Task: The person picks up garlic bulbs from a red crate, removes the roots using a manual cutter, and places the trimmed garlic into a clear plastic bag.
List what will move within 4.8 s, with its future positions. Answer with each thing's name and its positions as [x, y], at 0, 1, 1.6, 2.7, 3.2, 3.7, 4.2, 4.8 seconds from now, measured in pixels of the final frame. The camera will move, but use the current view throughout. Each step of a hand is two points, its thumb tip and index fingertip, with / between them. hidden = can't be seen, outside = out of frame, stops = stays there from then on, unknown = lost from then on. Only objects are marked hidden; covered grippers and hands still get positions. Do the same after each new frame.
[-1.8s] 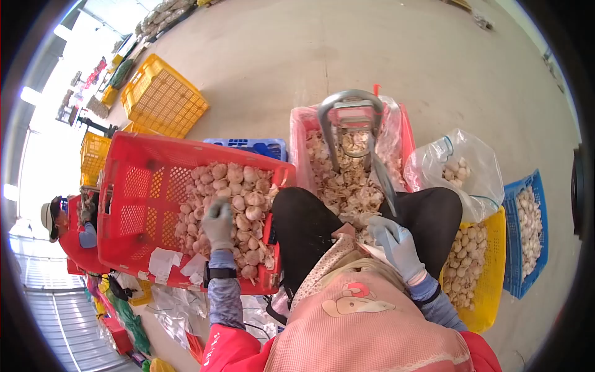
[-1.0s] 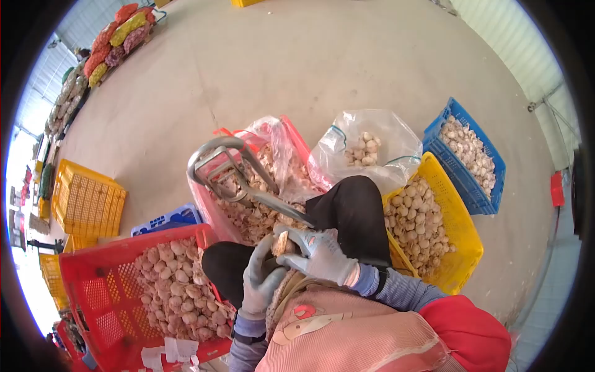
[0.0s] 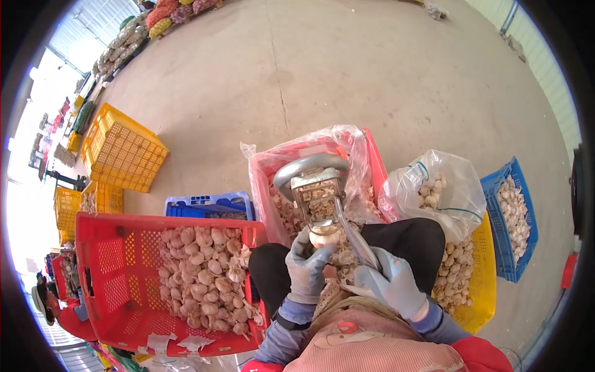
garlic bulb: [324, 238] [352, 272] [330, 269] [335, 281] [346, 301] [339, 290] [465, 231] hidden
left hand: [332, 245]/[320, 225] [356, 285]/[353, 281] [338, 285]/[321, 254] [342, 283]/[329, 259] [345, 313]/[349, 285] [331, 288]/[338, 270] [442, 233]/[443, 214] [201, 285]/[175, 274]
right hand: [357, 271]/[361, 254] [355, 268]/[351, 258] [337, 281]/[333, 278] [338, 293]/[341, 273] [358, 297]/[346, 294] [354, 296]/[346, 290] [368, 292]/[366, 280] [487, 231]/[482, 230]

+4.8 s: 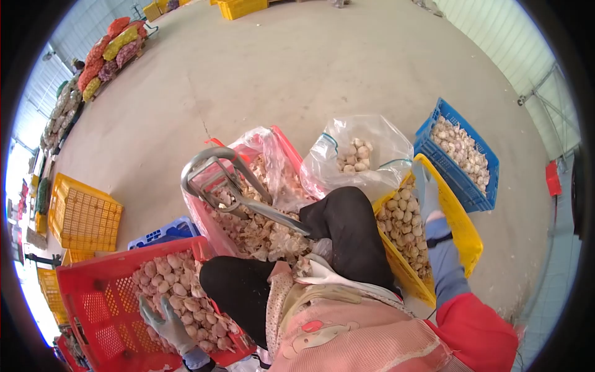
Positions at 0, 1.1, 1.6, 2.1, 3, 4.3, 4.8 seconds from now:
garlic bulb: hidden hidden hidden [171, 299] [236, 220] [251, 251] [239, 225]
metal cutter lever: [271, 213] [271, 213] [271, 213] [264, 197] [270, 213] [225, 215] [259, 216]
left hand: [163, 300]/[140, 295] [184, 333]/[177, 328] [187, 292]/[173, 282] [182, 312]/[161, 284] [244, 222]/[237, 215] [246, 252]/[253, 245] [234, 230]/[241, 221]
right hand: [416, 166]/[414, 168] [410, 198]/[408, 190] [418, 217]/[419, 202] [267, 229]/[279, 209] [284, 241]/[286, 230] [236, 251]/[237, 208] [262, 227]/[262, 223]

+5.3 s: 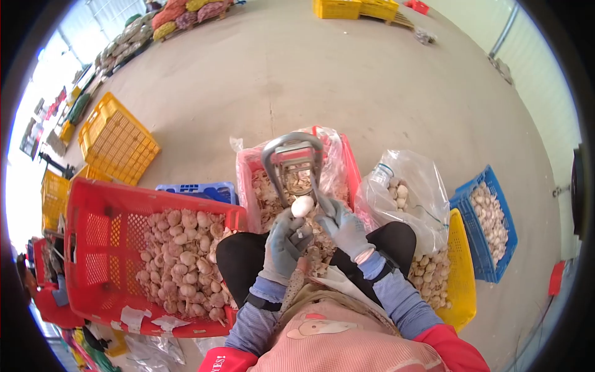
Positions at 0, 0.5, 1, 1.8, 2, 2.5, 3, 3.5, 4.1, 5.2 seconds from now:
garlic bulb: [302, 206] [291, 200] [327, 244] [421, 192] hidden hidden hidden hidden hidden hidden
garlic bulb: hidden hidden hidden hidden hidden hidden hidden hidden [219, 228] [307, 215]
metal cutter lever: [324, 202] [324, 202] [323, 204] [329, 211] [329, 211] [329, 211] [329, 211] [329, 211] [332, 204] [333, 211]
clear plastic bag: [403, 196] [403, 196] [403, 196] [403, 196] [403, 196] [403, 196] [406, 205] [407, 205] [412, 208] [412, 208]
left hand: [288, 219]/[294, 209] [293, 199]/[294, 194] [325, 247]/[325, 229] [241, 242]/[242, 236] [206, 258]/[203, 250] [217, 271]/[215, 263] [216, 269]/[220, 262] [176, 254]/[167, 247] [206, 244]/[198, 220] [302, 207]/[286, 195]
right hand: [320, 217]/[326, 197] [319, 218]/[327, 199] [324, 217]/[331, 200] [412, 192]/[424, 179] [367, 200]/[366, 184] [326, 223]/[325, 223] [406, 239]/[403, 238] [413, 206]/[408, 202] [328, 235]/[334, 226] [342, 249]/[342, 241]

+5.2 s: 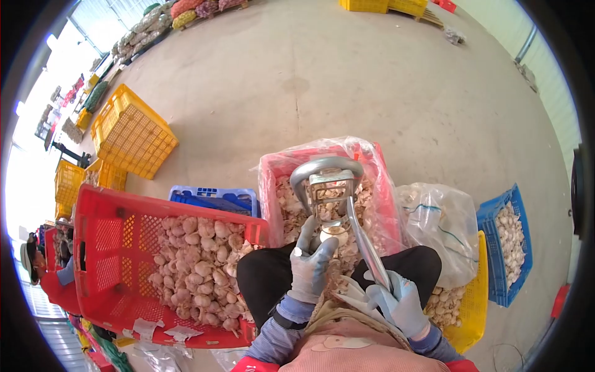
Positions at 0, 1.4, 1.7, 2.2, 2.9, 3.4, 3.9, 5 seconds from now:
garlic bulb: [334, 235] [344, 271] [331, 260] [330, 224] [364, 275] [342, 239] [319, 202] hidden
left hand: [334, 240]/[315, 219] [350, 287]/[343, 266] [334, 275]/[327, 255] [333, 239]/[321, 219] [354, 295]/[356, 287] [338, 273]/[347, 259] [342, 215]/[342, 213] [269, 240]/[270, 241]
right hand: [371, 289]/[371, 277] [351, 282]/[346, 277] [383, 248]/[387, 228] [358, 269]/[362, 252] [373, 297]/[360, 285] [343, 281]/[343, 272] [434, 252]/[427, 247] [414, 250]/[419, 235]

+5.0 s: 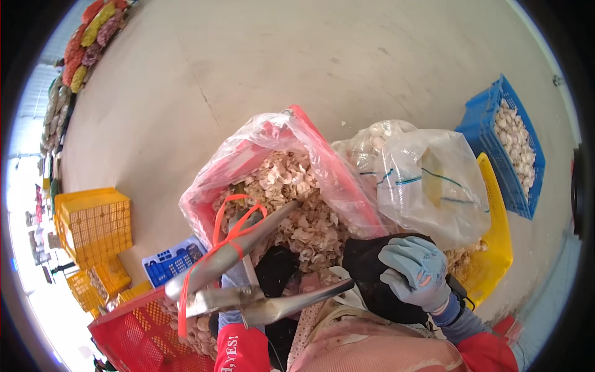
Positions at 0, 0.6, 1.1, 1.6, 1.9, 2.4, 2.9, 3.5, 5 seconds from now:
garlic bulb: hidden hidden [331, 292] [440, 267] hidden hidden hidden hidden hidden
garlic bulb: hidden hidden hidden hidden hidden hidden [184, 348] [262, 309] [333, 338]
metal cutter lever: [297, 302] [297, 302] [297, 302] [297, 302] [297, 302] [297, 302] [298, 289] [298, 339] [301, 315]
left hand: [239, 271]/[243, 268] [239, 240]/[247, 239] [332, 282]/[340, 281] [451, 276]/[436, 249] [331, 340]/[338, 316] [182, 304]/[172, 298] [182, 353]/[168, 340] [266, 325]/[248, 291] [317, 363]/[310, 353]
right hand: [385, 277]/[387, 257] [391, 293]/[400, 265] [480, 214]/[488, 204] [481, 225]/[474, 225] [480, 218]/[480, 205] [356, 323]/[354, 302] [316, 300]/[328, 288] [324, 349]/[327, 329] [351, 334]/[323, 333]

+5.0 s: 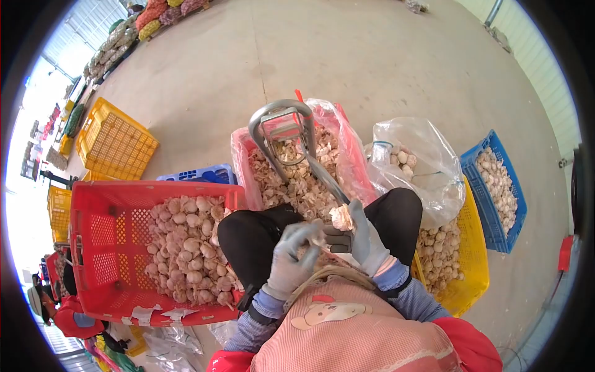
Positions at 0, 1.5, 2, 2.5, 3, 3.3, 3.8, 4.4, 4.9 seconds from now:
garlic bulb: [341, 218] [288, 174] [325, 220] [336, 220] hidden hidden hidden hidden hidden
garlic bulb: hidden hidden hidden hidden hidden hidden [212, 209] [292, 177] [290, 173]
clear plastic bag: [416, 167] [416, 167] [416, 167] [416, 167] [414, 160] [401, 163] [412, 161] stops
left hand: [323, 241]/[319, 228] [297, 178]/[293, 170] [328, 226]/[322, 205] [295, 211]/[301, 206] [171, 234]/[169, 230] [201, 215]/[189, 217] [215, 221]/[203, 194] [304, 184]/[283, 169] [303, 177]/[283, 166]
right hand: [360, 199]/[330, 222] [327, 197]/[328, 189] [342, 226]/[333, 215] [344, 220]/[333, 214] [430, 154]/[431, 153] [384, 157]/[381, 151] [328, 206]/[327, 200] [330, 211]/[331, 205] [322, 196]/[332, 183]

